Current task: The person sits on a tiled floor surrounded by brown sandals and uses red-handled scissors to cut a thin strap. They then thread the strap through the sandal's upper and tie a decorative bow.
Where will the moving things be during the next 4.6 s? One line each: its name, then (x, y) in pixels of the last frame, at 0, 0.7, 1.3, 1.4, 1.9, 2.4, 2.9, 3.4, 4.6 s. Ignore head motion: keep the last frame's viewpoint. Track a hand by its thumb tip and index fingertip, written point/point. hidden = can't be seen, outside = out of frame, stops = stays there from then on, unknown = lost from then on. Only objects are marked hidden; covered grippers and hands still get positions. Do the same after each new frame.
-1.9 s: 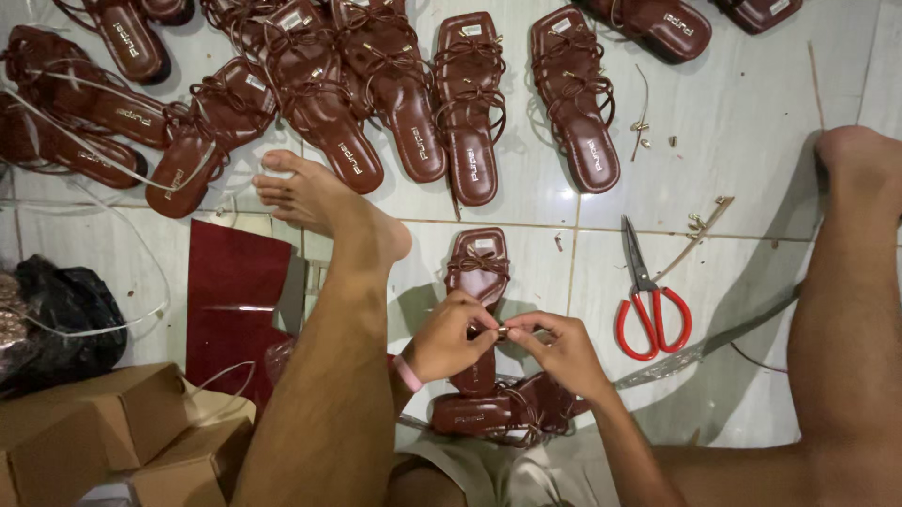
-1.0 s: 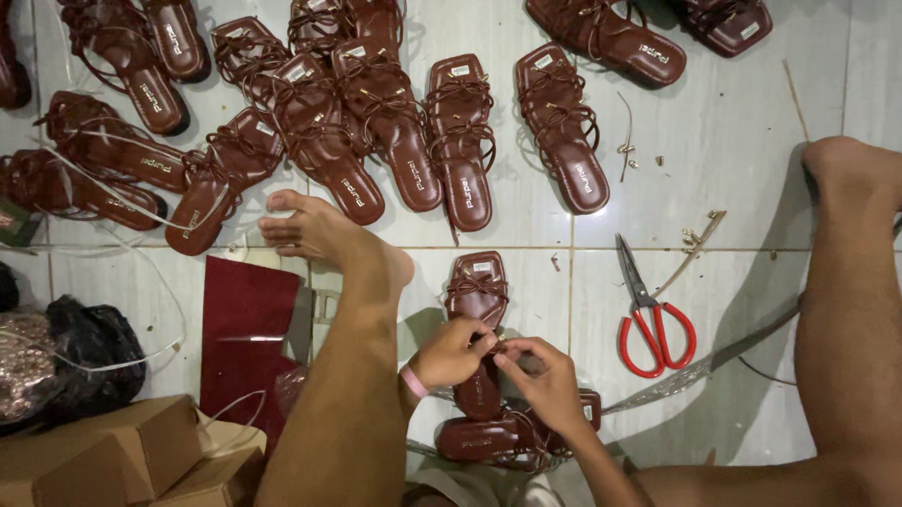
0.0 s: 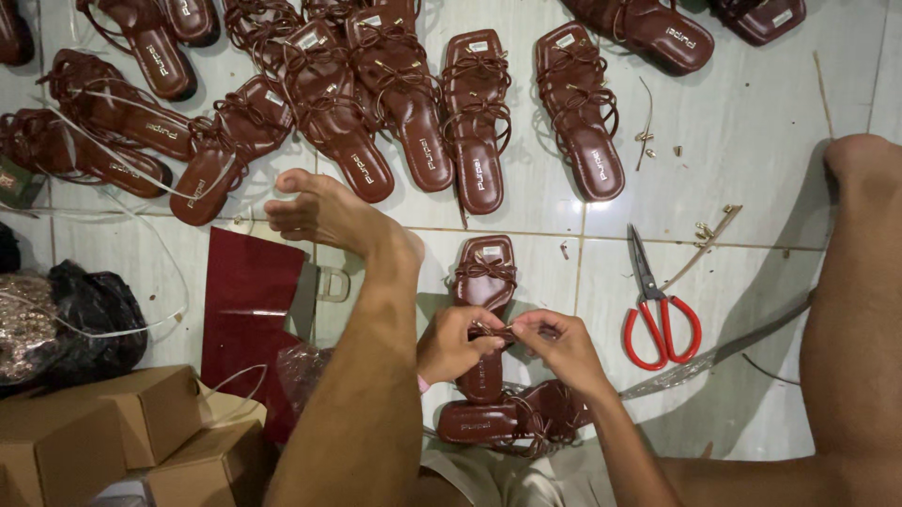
left hand: (499, 342)/(500, 330) (498, 341)/(500, 332) (496, 346)/(488, 317) (498, 346)/(489, 317) (503, 359)/(492, 316) (492, 342)/(498, 330) stops

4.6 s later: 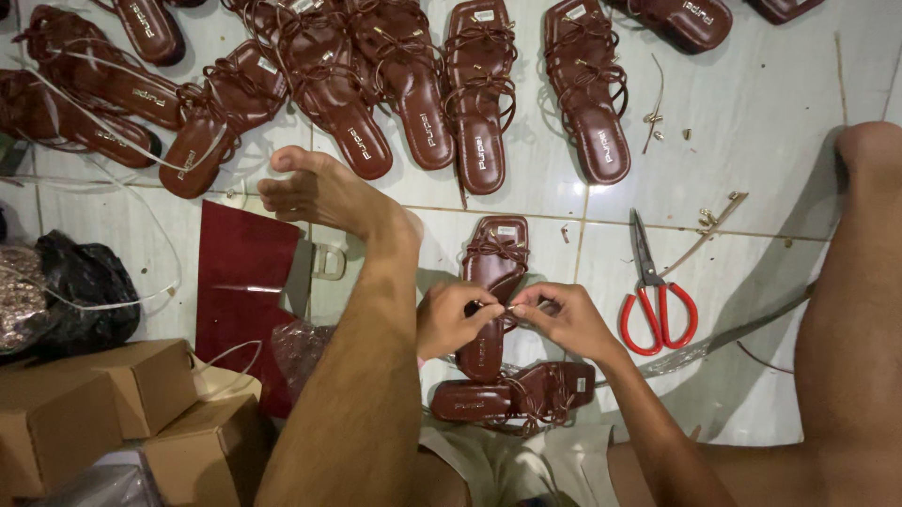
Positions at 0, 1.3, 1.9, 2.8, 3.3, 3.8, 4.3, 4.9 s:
brown strappy sandal: (489, 290) (490, 290) (489, 286) (483, 295) (475, 292) (470, 296) (455, 198) outside
brown strappy sandal: (513, 396) (513, 396) (513, 396) (513, 396) (513, 396) (517, 417) (612, 401) hidden
left hand: (500, 308)/(494, 304) (505, 315)/(506, 310) (500, 313)/(500, 312) (469, 324)/(472, 292) (472, 336)/(467, 314) (441, 362)/(432, 346) (337, 351)/(332, 342) unknown
right hand: (517, 312)/(516, 307) (518, 313)/(516, 305) (522, 316)/(517, 306) (537, 347)/(540, 326) (578, 379)/(566, 356) (583, 415)/(577, 392) (692, 386)/(687, 367) unknown

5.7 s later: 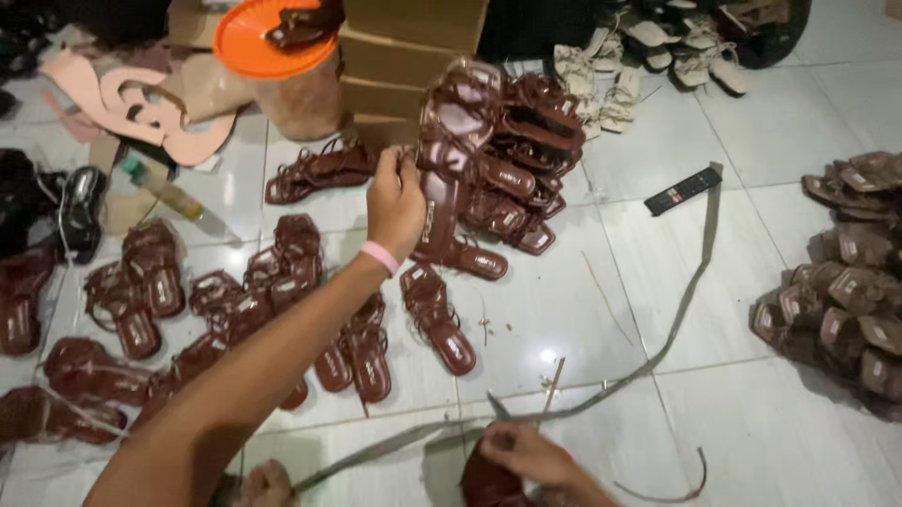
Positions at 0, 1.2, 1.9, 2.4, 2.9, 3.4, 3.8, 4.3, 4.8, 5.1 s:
brown strappy sandal: (451, 155) (589, 295) stops
brown strappy sandal: (490, 479) (448, 407) (417, 411) (417, 411) (417, 411) (409, 492) (414, 480) (411, 414) (438, 391) (438, 391)
red-handled scissors: (507, 418) (507, 418) (539, 415) (540, 426) (540, 426) (540, 426) (538, 421) (540, 418) (568, 416) (583, 411)
long gray strap: (592, 403) (585, 381) (592, 374) (596, 344) (626, 348) (659, 451) stops
left hand: (409, 156)/(415, 154) (343, 433)/(341, 440) (374, 422)/(376, 412) (432, 398)/(431, 387) (401, 421)/(391, 396) (405, 478)/(399, 457) (413, 467)/(425, 441) (391, 400)/(392, 391) (398, 376)/(405, 356) (451, 383)/(459, 350)
right hand: (485, 448)/(483, 450) (458, 412)/(449, 388) (537, 416)/(552, 403) (451, 452)/(465, 421) (442, 459)/(446, 442) (501, 430)/(503, 408) (529, 440)/(536, 414) (540, 434)/(544, 410) (578, 448)/(592, 419) (562, 465)/(575, 439)

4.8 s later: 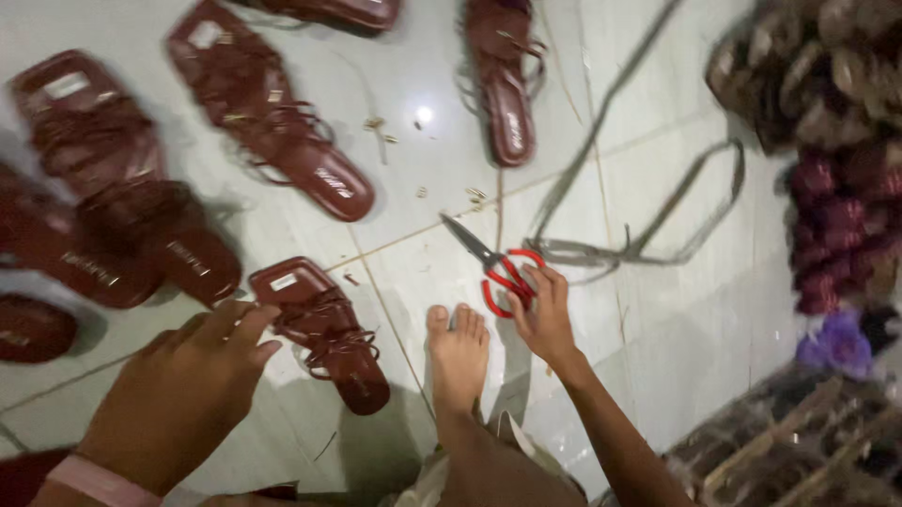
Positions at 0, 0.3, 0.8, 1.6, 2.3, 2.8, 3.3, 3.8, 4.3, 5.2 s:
brown strappy sandal: (324, 332) (324, 332) (362, 319) (415, 350) (251, 334) stops
red-handled scissors: (498, 265) (517, 260) (428, 258) stops
thin pinkish strip: hidden hidden hidden hidden hidden (227, 362) (240, 359) (250, 349) (247, 346) (242, 351)
left hand: (271, 351)/(263, 306) (365, 323)/(360, 269) (343, 314)/(355, 283) (407, 336)/(414, 299) (192, 391)/(193, 374) (188, 362)/(199, 350) (217, 364)/(228, 353) (221, 378)/(220, 363) (230, 367)/(233, 357) (225, 376)/(214, 351)
right hand: (513, 296)/(528, 267) (499, 319)/(514, 294) (556, 367)/(576, 341) unknown

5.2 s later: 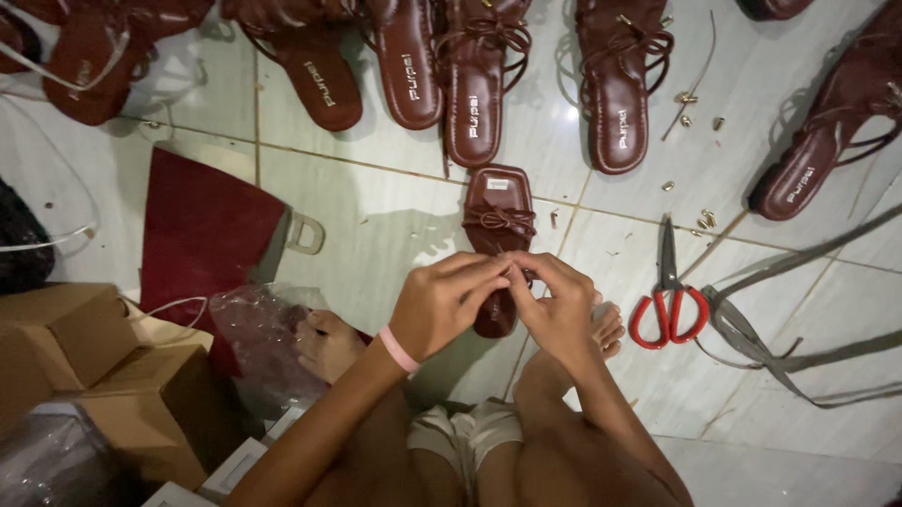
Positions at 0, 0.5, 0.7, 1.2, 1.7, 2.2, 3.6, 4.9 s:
brown strappy sandal: (498, 242) (498, 242) (498, 242) (498, 242) (498, 242) (484, 256) stops
red-handled scissors: (668, 289) (668, 289) (668, 289) (668, 289) (668, 289) (668, 289) (672, 289) (554, 313)
thin pinkish strip: (502, 263) (504, 265) (518, 270) (544, 271) (514, 265) (444, 265) (527, 248) (535, 259)
left hand: (494, 280)/(507, 256) (498, 276)/(499, 263) (513, 280)/(515, 262) (529, 277)/(529, 267) (499, 279)/(504, 266) (441, 272)/(439, 261) (511, 257)/(514, 252) (525, 262)/(529, 260)
right hand: (511, 268)/(512, 252) (516, 271)/(519, 258) (529, 271)/(534, 260) (568, 273)/(572, 263) (640, 253)/(657, 245) (491, 292)/(502, 248) (647, 310)/(693, 297) (564, 327)/(533, 331)

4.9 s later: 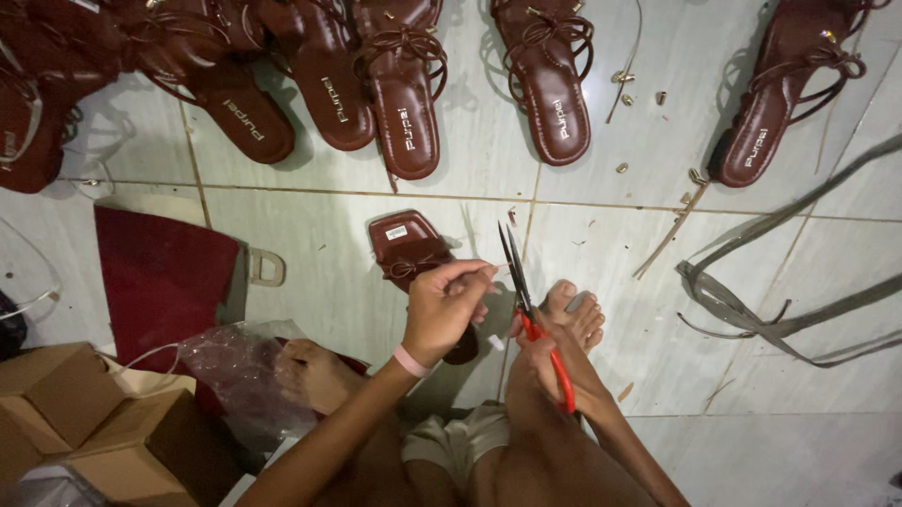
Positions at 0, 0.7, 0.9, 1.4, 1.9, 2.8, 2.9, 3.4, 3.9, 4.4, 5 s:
red-handled scissors: (528, 317) (552, 312) (601, 303) (615, 274) (639, 269) (645, 254) stops
thin pinkish strip: (499, 266) (487, 264) (480, 246) (483, 235) (454, 230) (490, 264) (485, 257) (486, 265) (493, 273) (494, 276) (493, 281)
short brown strap scrap: (512, 217) (512, 217) (512, 217) (512, 217) (512, 217) (507, 225) (506, 234) (502, 241) stops
left hand: (489, 271)/(494, 268) (480, 269)/(483, 264) (469, 257)/(468, 246) (465, 249)/(468, 242) (440, 238)/(436, 226) (476, 272)/(475, 266) (472, 270)/(471, 264) (470, 275)/(469, 272) (480, 282)/(480, 275) (475, 279)/(484, 266) (484, 283)/(478, 278)
right hand: (540, 331)/(516, 336) (550, 333)/(539, 333) (595, 312)/(587, 324) (592, 299)/(633, 275) (622, 291)/(659, 278) (509, 234)/(521, 222) (514, 239)/(521, 230) (524, 270)/(530, 252) (506, 276)/(502, 264) (504, 287)/(499, 269) (506, 288)/(501, 272)

